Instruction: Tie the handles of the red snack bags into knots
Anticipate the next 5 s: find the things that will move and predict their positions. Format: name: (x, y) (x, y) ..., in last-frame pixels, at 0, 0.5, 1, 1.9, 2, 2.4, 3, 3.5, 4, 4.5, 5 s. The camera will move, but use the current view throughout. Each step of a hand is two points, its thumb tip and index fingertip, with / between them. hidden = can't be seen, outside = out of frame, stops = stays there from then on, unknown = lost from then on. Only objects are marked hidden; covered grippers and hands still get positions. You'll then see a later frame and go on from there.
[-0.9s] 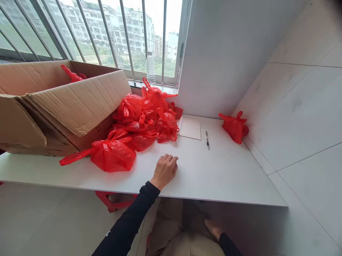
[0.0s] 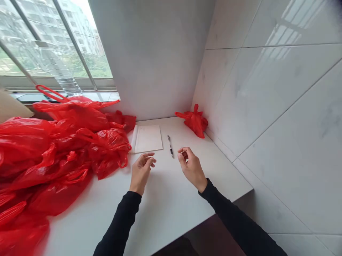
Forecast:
red plastic snack bag: (193, 122) (193, 118) (164, 154) (156, 156) (157, 155) (157, 156) (155, 166) (158, 160) (157, 159) (156, 167) (157, 165)
left hand: (155, 158)/(157, 155) (147, 155)/(151, 151) (150, 156)/(150, 150) (131, 157)/(133, 159) (129, 158)/(131, 158) (138, 157)/(138, 159) (148, 159)/(147, 160) (158, 163)/(160, 155) (150, 159)/(140, 148) (147, 163)/(138, 148) (153, 167)/(159, 167)
right hand: (182, 154)/(180, 152) (199, 117)/(199, 117) (178, 138)/(175, 140) (182, 139)/(182, 142) (184, 139)/(185, 139) (168, 152)/(164, 146) (159, 165)/(161, 171) (163, 162)/(160, 145) (163, 158)/(162, 153) (165, 164)/(166, 170) (163, 170)/(158, 157)

